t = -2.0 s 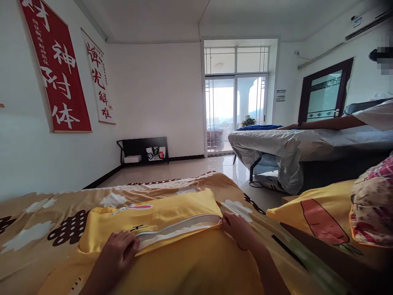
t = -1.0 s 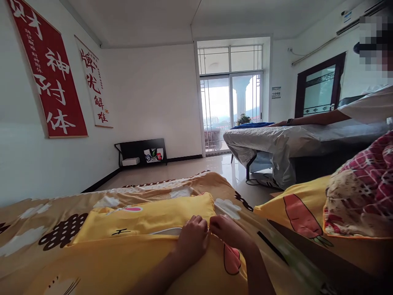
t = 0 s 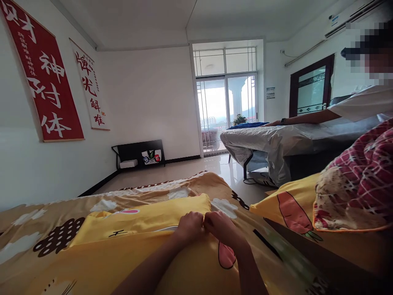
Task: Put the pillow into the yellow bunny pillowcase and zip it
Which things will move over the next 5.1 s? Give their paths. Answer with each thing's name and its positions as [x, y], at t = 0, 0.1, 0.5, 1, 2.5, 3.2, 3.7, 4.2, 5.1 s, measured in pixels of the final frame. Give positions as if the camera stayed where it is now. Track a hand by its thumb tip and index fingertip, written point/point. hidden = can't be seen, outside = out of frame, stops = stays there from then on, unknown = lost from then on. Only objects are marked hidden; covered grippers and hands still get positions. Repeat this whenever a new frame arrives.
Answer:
pillow in yellow bunny pillowcase: [144, 246] [145, 248] [143, 246] [143, 246] [145, 245] [145, 247] [159, 250] [159, 250] [130, 242]
left hand: [203, 227]/[202, 227] [203, 226]/[202, 228] [199, 227]/[195, 227] [199, 229]/[197, 230] [196, 225]/[200, 228] [199, 225]/[202, 227] [175, 223]/[176, 226] [162, 225]/[161, 231] [106, 241]/[106, 250]
right hand: [208, 222]/[207, 230] [209, 221]/[207, 228] [210, 234]/[205, 230] [208, 234]/[209, 231] [206, 230]/[209, 230] [207, 230]/[210, 229] [211, 229]/[210, 229] [180, 226]/[176, 230] [151, 248]/[145, 247]

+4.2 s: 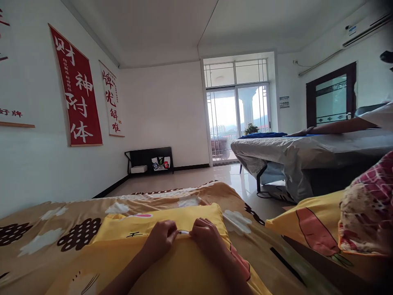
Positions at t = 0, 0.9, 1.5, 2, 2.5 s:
pillow in yellow bunny pillowcase: [173, 256] [146, 245] [144, 255] stops
left hand: [176, 231]/[175, 237] [124, 241]/[123, 250] [95, 249]/[95, 256] [89, 246]/[93, 250] [96, 247]/[99, 249]
right hand: [193, 234]/[189, 238] [166, 253]/[160, 251] [166, 259]/[156, 247] [164, 258]/[159, 249] [165, 259]/[160, 249]

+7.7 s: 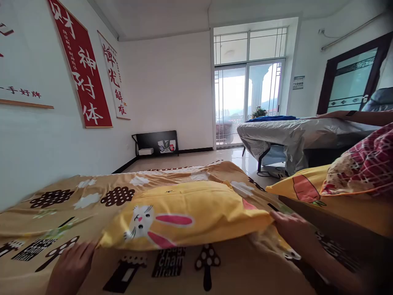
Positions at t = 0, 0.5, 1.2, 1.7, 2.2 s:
pillow in yellow bunny pillowcase: [184, 215] [176, 201] [182, 206] [184, 209] [184, 211]
left hand: [89, 242]/[97, 234] [76, 148]/[82, 156] [169, 165]/[170, 166] [165, 188]/[164, 188] [137, 206]/[137, 200]
right hand: [277, 218]/[269, 217] [252, 132]/[252, 137] [183, 168]/[184, 168] [202, 183]/[202, 184] [243, 191]/[238, 192]

